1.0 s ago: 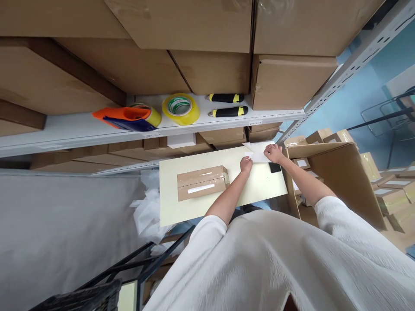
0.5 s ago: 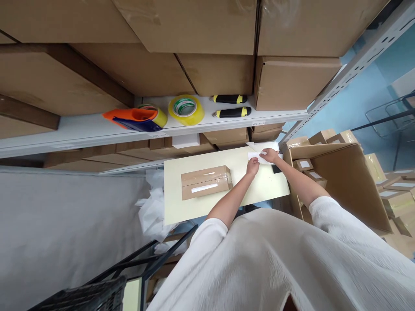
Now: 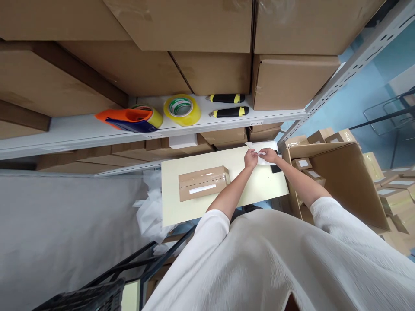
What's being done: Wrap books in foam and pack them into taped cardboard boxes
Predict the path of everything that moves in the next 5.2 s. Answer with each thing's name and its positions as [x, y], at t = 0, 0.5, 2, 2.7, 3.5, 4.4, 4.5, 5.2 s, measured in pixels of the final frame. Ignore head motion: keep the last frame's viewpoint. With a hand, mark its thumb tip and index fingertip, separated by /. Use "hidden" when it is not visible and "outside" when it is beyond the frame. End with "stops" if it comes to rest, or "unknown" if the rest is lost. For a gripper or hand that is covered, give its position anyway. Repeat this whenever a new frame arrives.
white adhesive label: [257, 155] [258, 156] [258, 156] [258, 155] [255, 156] [250, 150] [250, 150] [241, 152]
white label backing paper: [264, 156] [264, 157] [263, 158] [263, 157] [266, 158] [268, 147] stops
right hand: [258, 155]/[258, 155] [259, 156]/[257, 154] [261, 156]/[257, 153] [258, 155]/[258, 153] [264, 154]/[263, 154] [276, 143]/[275, 142] [277, 143]/[276, 142] [280, 145]/[278, 143]

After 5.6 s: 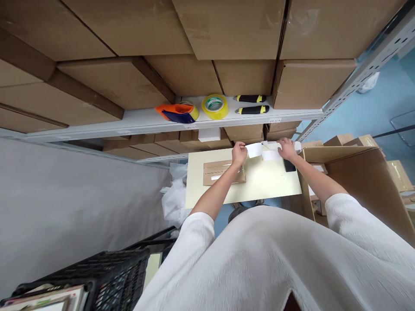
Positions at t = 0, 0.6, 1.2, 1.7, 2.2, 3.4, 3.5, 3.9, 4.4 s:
white adhesive label: [254, 150] [234, 153] [221, 164] [227, 167] [229, 172] [228, 171] [228, 172] [229, 170] [227, 167]
white label backing paper: [291, 148] [279, 150] stops
left hand: [245, 151]/[245, 145] [227, 152]/[223, 148] [210, 164]/[211, 162] [216, 169]/[216, 168] [216, 176]/[218, 176] [226, 179]/[228, 168] [228, 182]/[227, 167] [224, 183]/[217, 167] [215, 182]/[208, 165]
right hand: [279, 148]/[277, 143] [240, 162]/[241, 155] [231, 162]/[230, 162] [236, 166]/[235, 159] [237, 168]/[237, 163] [229, 176]/[228, 167] [228, 180]/[228, 168] [233, 176]/[239, 164] [234, 177]/[242, 163]

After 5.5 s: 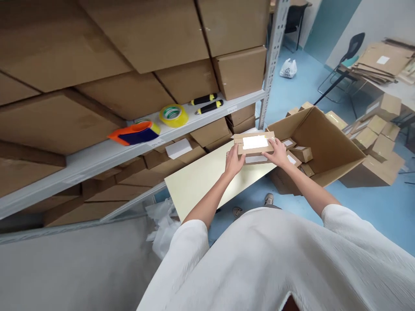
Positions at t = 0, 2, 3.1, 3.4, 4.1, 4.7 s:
left hand: [245, 154]/[239, 142] [262, 151]/[263, 145] [199, 184]/[197, 176] [194, 203]/[190, 196] [154, 310]/[142, 304] outside
right hand: [262, 153]/[268, 140] [277, 153]/[275, 149] [212, 169]/[209, 168] [201, 185]/[198, 186] [157, 282]/[152, 287] outside

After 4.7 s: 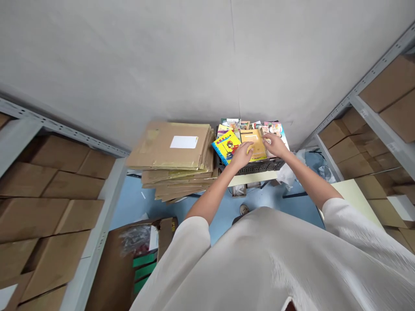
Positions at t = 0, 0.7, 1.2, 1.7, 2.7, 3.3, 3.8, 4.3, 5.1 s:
small pink book: hidden [245, 128] [246, 120] [248, 111] [315, 157] [355, 192] [357, 199] [357, 195] [357, 192]
left hand: [251, 150]/[255, 144] [241, 134]/[245, 130] [240, 134]/[244, 130] [241, 131]/[244, 129] [303, 152]/[301, 147] [348, 193]/[346, 188] [349, 193]/[350, 191] [347, 189]/[349, 187] [363, 187]/[356, 188]
right hand: [263, 141]/[260, 139] [248, 124]/[247, 125] unknown

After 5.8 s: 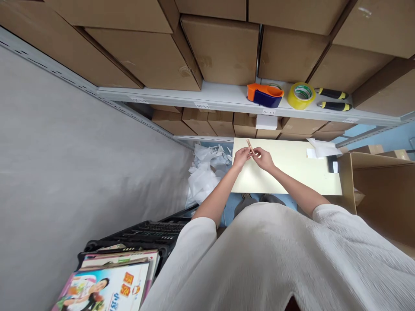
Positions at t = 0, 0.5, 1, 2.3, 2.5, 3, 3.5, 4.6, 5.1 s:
small pink book: [250, 148] [247, 153] [247, 158] [243, 149] stops
left hand: [252, 147]/[251, 150] [245, 148]/[243, 150] [247, 160]/[245, 157] [239, 170]/[243, 158] [238, 169]/[240, 157] [241, 176]/[237, 166] [233, 189]/[226, 179] [243, 171]/[242, 160] [254, 167]/[252, 158]
right hand: [252, 155]/[252, 152] [256, 158]/[258, 157] [255, 164]/[257, 163] [252, 170]/[248, 161] [252, 169]/[248, 160] [256, 172]/[251, 163] [247, 179]/[241, 172] [294, 136]/[292, 127] [326, 103]/[326, 102]

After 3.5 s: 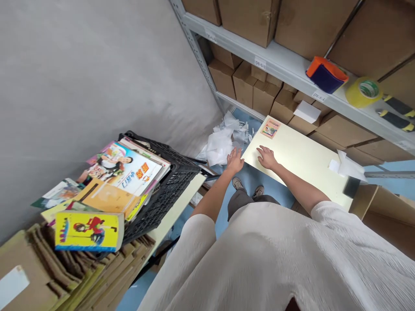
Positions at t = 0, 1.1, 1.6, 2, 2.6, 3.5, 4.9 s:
black and yellow utility knife: [396, 120] [396, 120] [382, 121] [346, 151] [315, 181] [319, 180] hidden
left hand: [242, 159]/[240, 149] [260, 148]/[263, 138] [271, 150]/[273, 142] [278, 157]/[281, 149] [276, 169]/[278, 162] [253, 155]/[254, 146] [218, 153]/[214, 151]
right hand: [259, 157]/[256, 149] [327, 136]/[329, 127] [379, 117]/[379, 118] [338, 154]/[343, 149] [309, 179]/[311, 180] [286, 146]/[286, 146] [228, 145]/[226, 144]

